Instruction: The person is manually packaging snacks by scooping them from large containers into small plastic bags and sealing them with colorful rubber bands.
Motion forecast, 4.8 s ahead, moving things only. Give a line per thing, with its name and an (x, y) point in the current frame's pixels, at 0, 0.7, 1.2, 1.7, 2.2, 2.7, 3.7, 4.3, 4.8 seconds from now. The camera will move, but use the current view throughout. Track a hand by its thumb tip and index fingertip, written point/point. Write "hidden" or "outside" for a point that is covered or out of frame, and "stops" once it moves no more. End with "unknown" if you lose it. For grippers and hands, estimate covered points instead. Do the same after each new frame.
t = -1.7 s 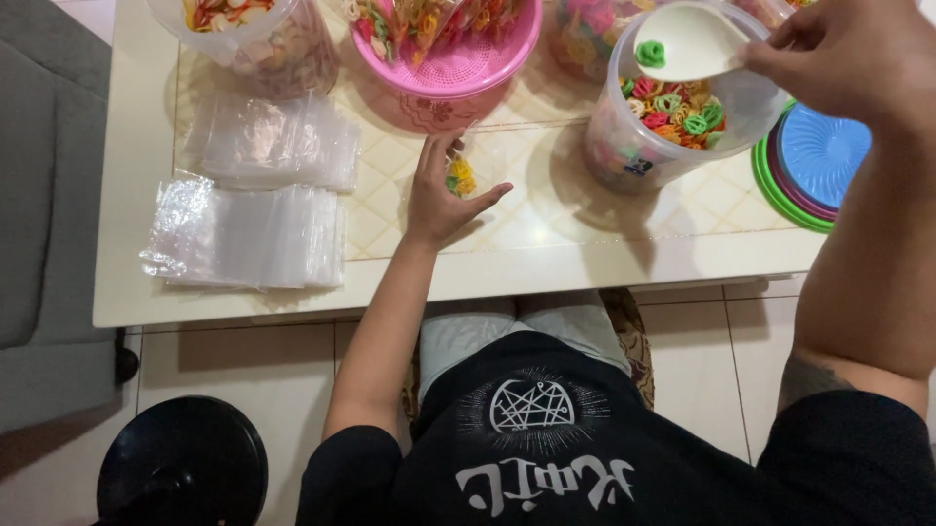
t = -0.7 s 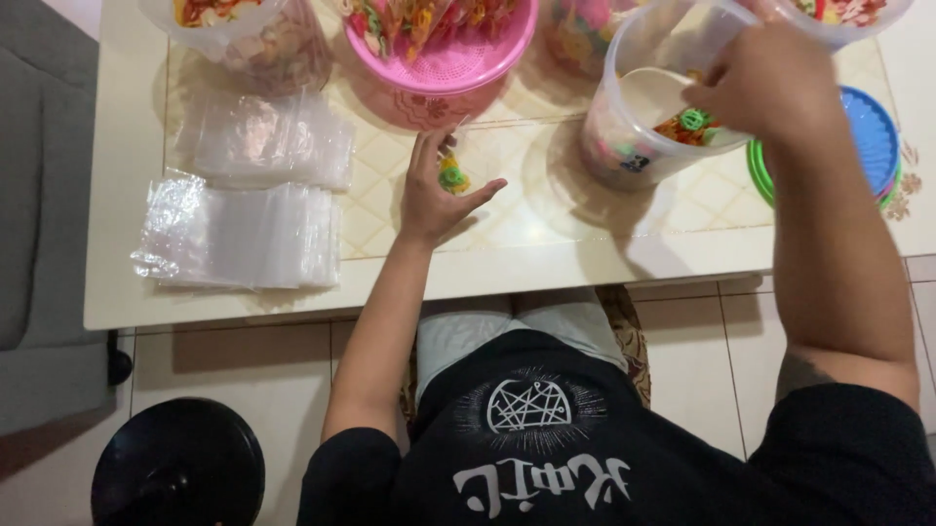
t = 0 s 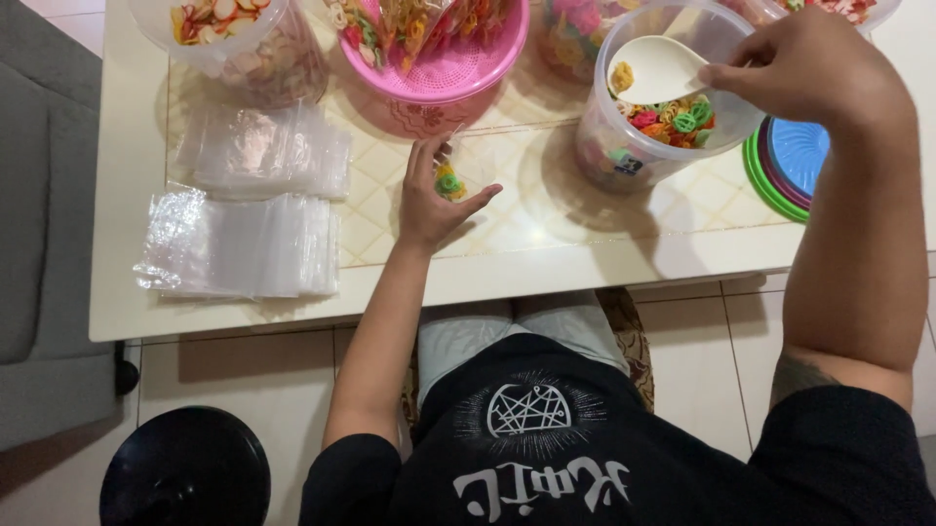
white plastic spoon: (670, 70) (538, 102) (689, 73) (672, 88) (628, 54) (612, 54) (673, 87) (563, 93) (691, 30)
right hand: (706, 76)/(733, 93) (574, 96)/(593, 96) (732, 72)/(747, 73) (715, 91)/(732, 104) (682, 60)/(706, 77) (657, 67)/(685, 69) (717, 90)/(738, 107) (604, 99)/(624, 104) (721, 46)/(737, 53)

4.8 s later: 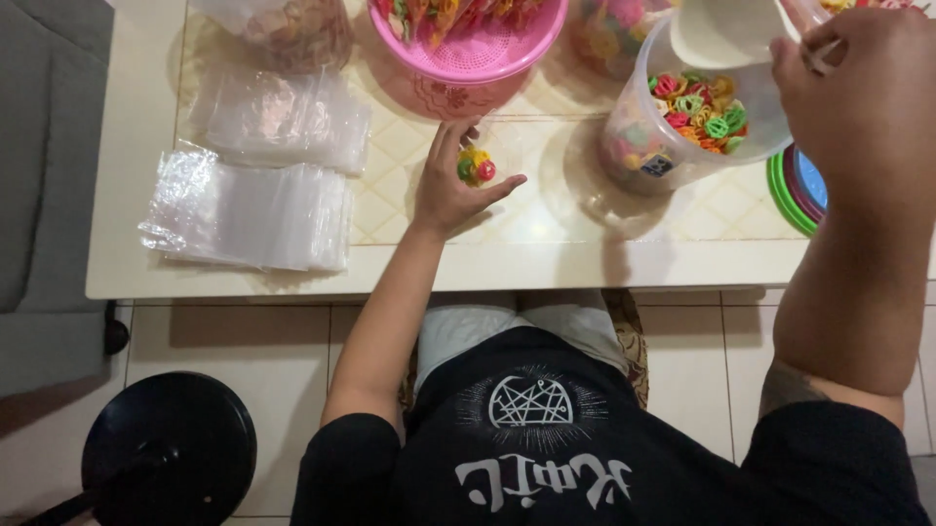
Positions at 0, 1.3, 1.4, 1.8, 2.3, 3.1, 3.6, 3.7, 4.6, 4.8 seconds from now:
white plastic spoon: (743, 29) (569, 92) (569, 85) (751, 24) (692, 109) (711, 58) (657, 51) (724, 31) (737, 112) (737, 112)
small clear plastic bag of colorful snacks: (478, 164) (481, 159) (479, 161) (480, 162) (481, 161) (487, 160) (495, 169) (468, 146) (452, 141) (458, 142)
left hand: (522, 179)/(480, 123) (522, 179)/(480, 121) (520, 180)/(479, 121) (521, 179)/(480, 123) (522, 178)/(481, 122) (529, 182)/(490, 122) (539, 181)/(499, 120) (495, 152)/(478, 103) (410, 117)/(466, 112) (485, 142)/(484, 127)
right hand: (772, 48)/(788, 58) (601, 94)/(625, 105) (602, 88)/(617, 97) (784, 49)/(805, 59) (716, 117)/(734, 117) (751, 74)/(777, 90) (705, 73)/(725, 78) (752, 66)/(770, 72) (457, 167)/(464, 175) (462, 168)/(471, 164)

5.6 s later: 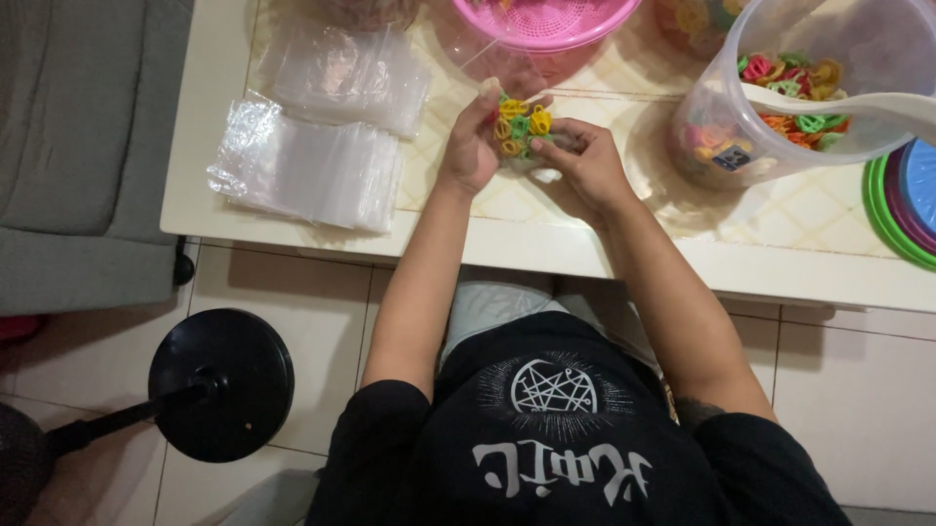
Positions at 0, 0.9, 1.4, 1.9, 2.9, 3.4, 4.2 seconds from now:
left hand: (500, 94)/(527, 82) (509, 98)/(526, 89) (522, 110)/(524, 104) (518, 104)/(530, 99) (500, 94)/(496, 84) (499, 94)/(498, 83) (493, 90)/(494, 78)
right hand: (530, 146)/(530, 133) (529, 147)/(537, 129) (526, 149)/(534, 129) (526, 149)/(532, 135) (552, 122)/(541, 114) (549, 126)/(542, 115) (542, 135)/(535, 120)

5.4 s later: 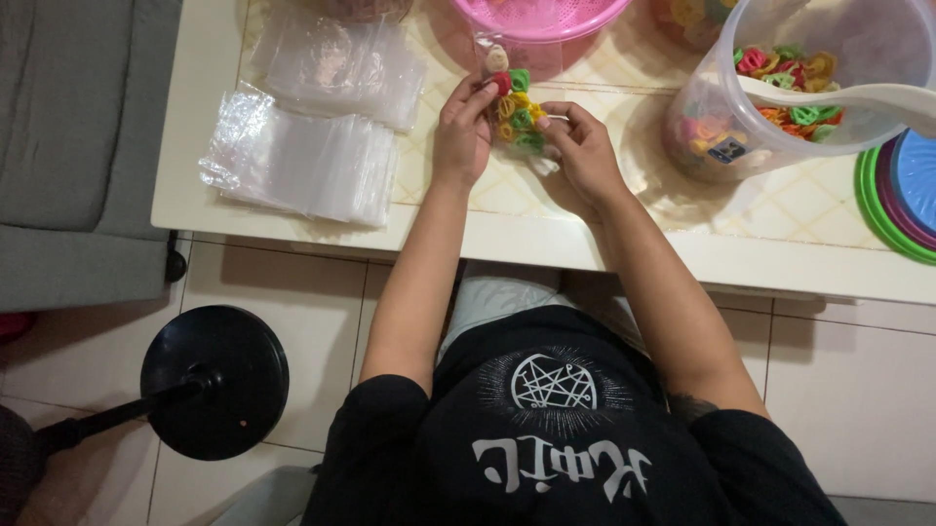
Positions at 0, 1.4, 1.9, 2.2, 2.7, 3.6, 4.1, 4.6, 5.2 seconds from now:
white plastic spoon: (839, 96) (839, 96) (839, 96) (839, 96) (839, 96) (839, 96) (836, 44) (796, 90) (833, 60)
small clear plastic bag of colorful snacks: (515, 99) (521, 96) (525, 100) (526, 100) (536, 110) (523, 109) (532, 113) (545, 126) (548, 129)
left hand: (494, 89)/(494, 68) (497, 83)/(505, 65) (500, 89)/(507, 71) (506, 93)/(511, 71) (520, 101)/(524, 70) (573, 137)/(512, 43) (572, 133)/(543, 41) (587, 153)/(555, 49) (589, 150)/(557, 53)
right hand: (540, 120)/(538, 114) (535, 131)/(530, 108) (528, 137)/(534, 111) (529, 136)/(534, 111) (540, 117)/(535, 119) (798, 77)/(826, 48) (859, 65)/(889, 54) (830, 94)/(846, 100) (883, 70)/(896, 84)

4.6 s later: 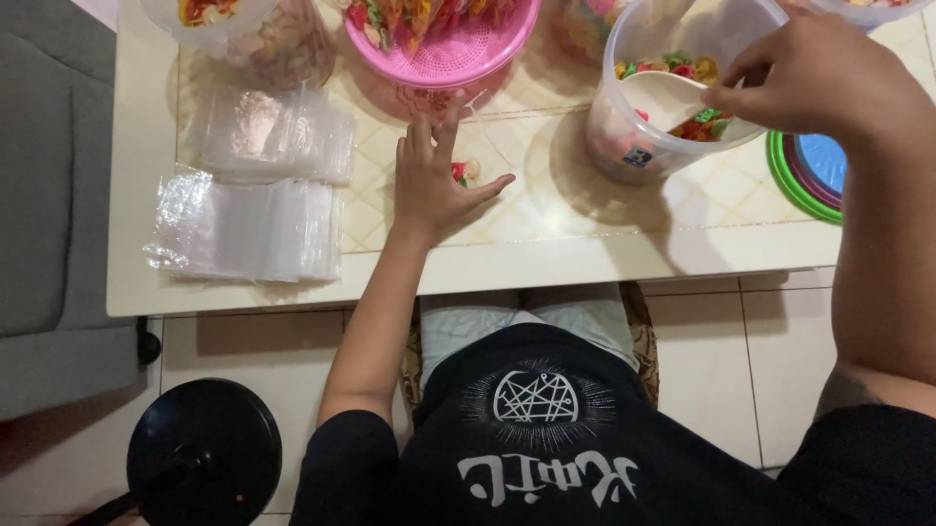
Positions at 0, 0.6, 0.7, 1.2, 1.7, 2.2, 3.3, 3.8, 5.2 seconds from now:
white plastic spoon: (673, 99) (701, 67) (700, 64) (597, 104) (707, 27) (670, 80) (652, 48) (673, 105) (704, 74)
small clear plastic bag of colorful snacks: (467, 161) (468, 164) (471, 167) (498, 171) (482, 167) (497, 194) (508, 174) (490, 173) (493, 171)
left hand: (513, 178)/(457, 92) (513, 176)/(460, 96) (514, 179)/(465, 100) (550, 187)/(490, 92) (532, 185)/(477, 104) (539, 213)/(504, 143) (554, 195)/(498, 115) (531, 192)/(474, 116) (532, 192)/(478, 116)
right hand: (713, 94)/(731, 95) (755, 66)/(771, 75) (755, 63)/(771, 67) (642, 107)/(662, 105) (750, 40)/(768, 43) (714, 81)/(739, 89) (708, 60)/(738, 64) (712, 95)/(744, 101) (755, 67)/(784, 77)

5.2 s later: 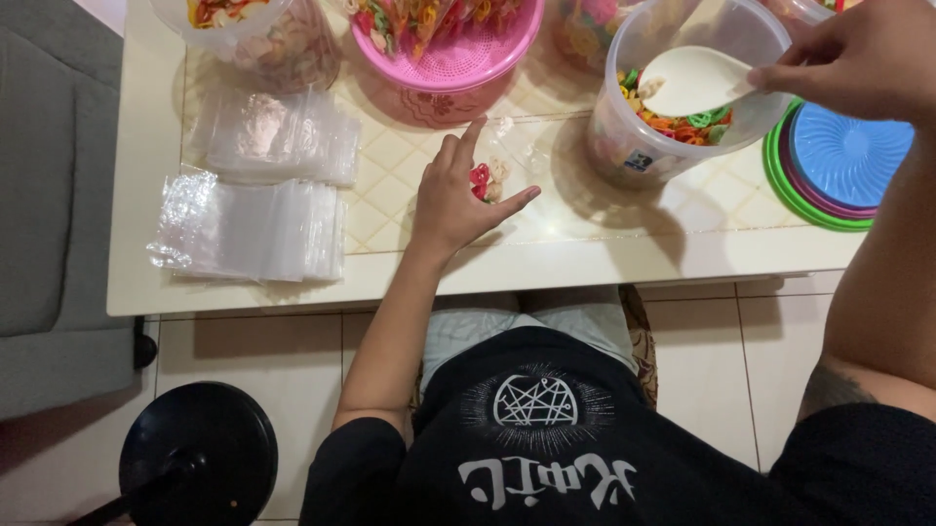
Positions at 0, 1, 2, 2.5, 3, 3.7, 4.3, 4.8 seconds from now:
white plastic spoon: (705, 80) (720, 38) (698, 61) (607, 118) (682, 100) (680, 120) (685, 95) (678, 69)
small clear plastic bag of colorful snacks: (497, 174) (507, 175) (506, 177) (530, 178) (522, 179) stops
left hand: (536, 194)/(483, 120) (551, 196)/(494, 114) (546, 197)/(493, 118) (570, 207)/(518, 117) (563, 204)/(510, 121) (561, 202)/(508, 121) (554, 202)/(501, 120) (562, 205)/(508, 120)
right hand: (752, 76)/(781, 85) (753, 52)/(776, 56) (746, 62)/(776, 68) (654, 113)/(679, 112) (716, 97)/(745, 93) (707, 120)/(735, 113) (726, 92)/(754, 103) (733, 68)/(758, 79)

